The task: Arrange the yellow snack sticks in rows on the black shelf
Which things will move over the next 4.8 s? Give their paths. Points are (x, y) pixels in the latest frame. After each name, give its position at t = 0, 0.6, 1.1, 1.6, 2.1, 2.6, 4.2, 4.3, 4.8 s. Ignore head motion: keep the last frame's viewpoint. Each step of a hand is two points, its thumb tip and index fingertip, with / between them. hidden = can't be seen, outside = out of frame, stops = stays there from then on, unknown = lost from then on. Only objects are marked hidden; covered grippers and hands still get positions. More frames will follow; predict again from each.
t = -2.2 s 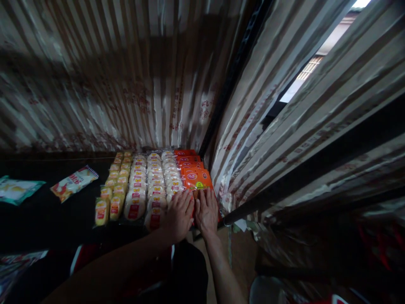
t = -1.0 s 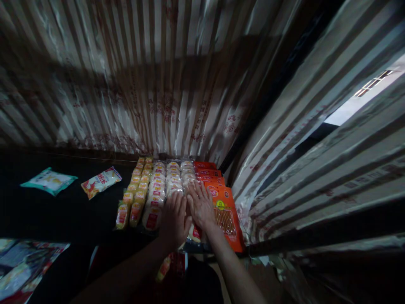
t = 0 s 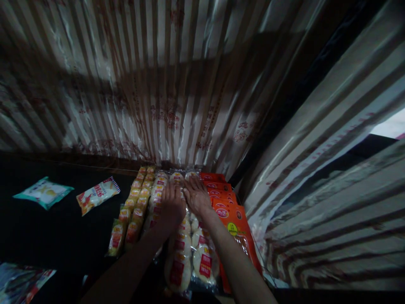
left hand: (180, 200)/(179, 187) (181, 191)/(181, 182) (169, 220)/(170, 201) (163, 225)/(162, 207) (168, 223)/(166, 208) (169, 222)/(166, 206) (141, 173)/(146, 171) stops
right hand: (184, 190)/(183, 181) (184, 186)/(182, 180) (170, 188)/(168, 179) (156, 191)/(155, 183) (158, 190)/(157, 184) (156, 190)/(156, 184) (146, 181)/(147, 174) stops

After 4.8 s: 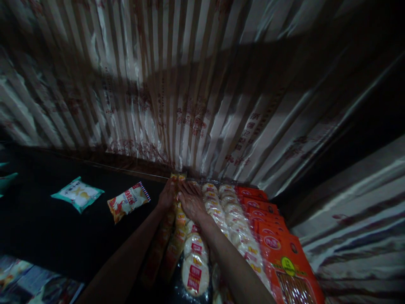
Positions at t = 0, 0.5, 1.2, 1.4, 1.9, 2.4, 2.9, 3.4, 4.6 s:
left hand: (172, 185)/(174, 179) (170, 180)/(172, 176) (165, 217)/(168, 203) (166, 217)/(168, 204) (158, 217)/(162, 204) (158, 251)/(158, 229) (163, 247)/(160, 224) (164, 255)/(161, 228) outside
right hand: (180, 193)/(179, 184) (188, 190)/(185, 182) (181, 223)/(181, 208) (179, 223)/(179, 208) (190, 230)/(189, 211) (185, 264)/(186, 241) (179, 262)/(178, 239) outside outside

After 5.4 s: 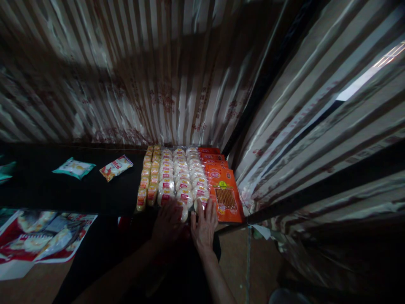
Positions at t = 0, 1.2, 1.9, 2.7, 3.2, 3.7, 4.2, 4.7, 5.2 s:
left hand: (180, 223)/(183, 208) (180, 209)/(179, 194) (177, 213)/(176, 197) (178, 184)/(173, 174) (179, 183)/(174, 173) (177, 174)/(173, 167) (202, 215)/(206, 203) (210, 213)/(213, 201) (213, 212)/(215, 199)
right hand: (195, 213)/(199, 201) (190, 208)/(196, 193) (201, 209)/(206, 195) (185, 184)/(185, 174) (186, 182)/(186, 174) (186, 180)/(187, 172) (225, 204)/(226, 194) (226, 206)/(232, 197) (226, 201)/(234, 193)

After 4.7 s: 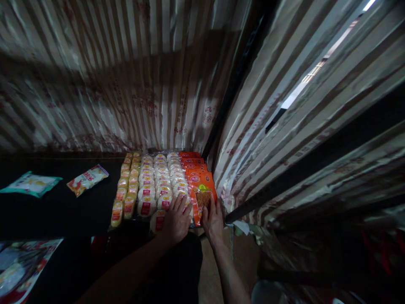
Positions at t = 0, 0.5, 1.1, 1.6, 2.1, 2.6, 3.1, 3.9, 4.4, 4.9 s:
right hand: (206, 207)/(211, 198) (206, 203)/(213, 193) (204, 200)/(213, 191) (206, 198)/(217, 189) (206, 196)/(215, 187) (206, 191)/(205, 194) (207, 191)/(207, 193) (206, 192)/(208, 193) (204, 191)/(207, 187) unknown

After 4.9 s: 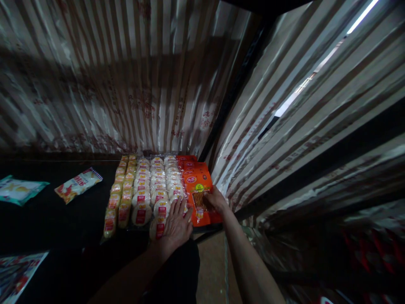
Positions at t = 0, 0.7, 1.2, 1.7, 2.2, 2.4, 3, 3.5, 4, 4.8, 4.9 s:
left hand: (192, 224)/(194, 208) (192, 223)/(194, 209) (192, 223)/(193, 208) (192, 222)/(192, 207) (186, 212)/(191, 207) (183, 209)/(189, 205) (168, 233)/(175, 225) (164, 236)/(170, 225) (164, 224)/(170, 214) (167, 223)/(172, 213) (167, 224)/(172, 212)

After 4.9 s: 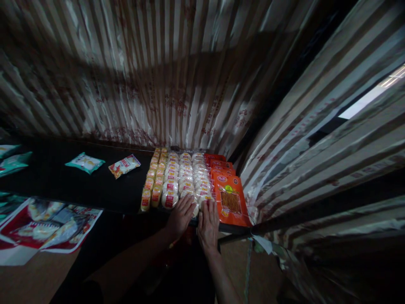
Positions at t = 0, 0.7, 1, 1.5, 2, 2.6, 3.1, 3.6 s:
left hand: (193, 214)/(198, 205) (174, 217)/(178, 203) (175, 217)/(179, 203) (172, 224)/(178, 211) (166, 228)/(175, 216) (148, 207)/(147, 192) stops
right hand: (201, 214)/(204, 201) (189, 213)/(187, 200) (189, 212)/(187, 199) (189, 214)/(189, 202) (181, 220)/(180, 205) (156, 209)/(157, 195) (156, 206)/(157, 193) (155, 206)/(155, 192)

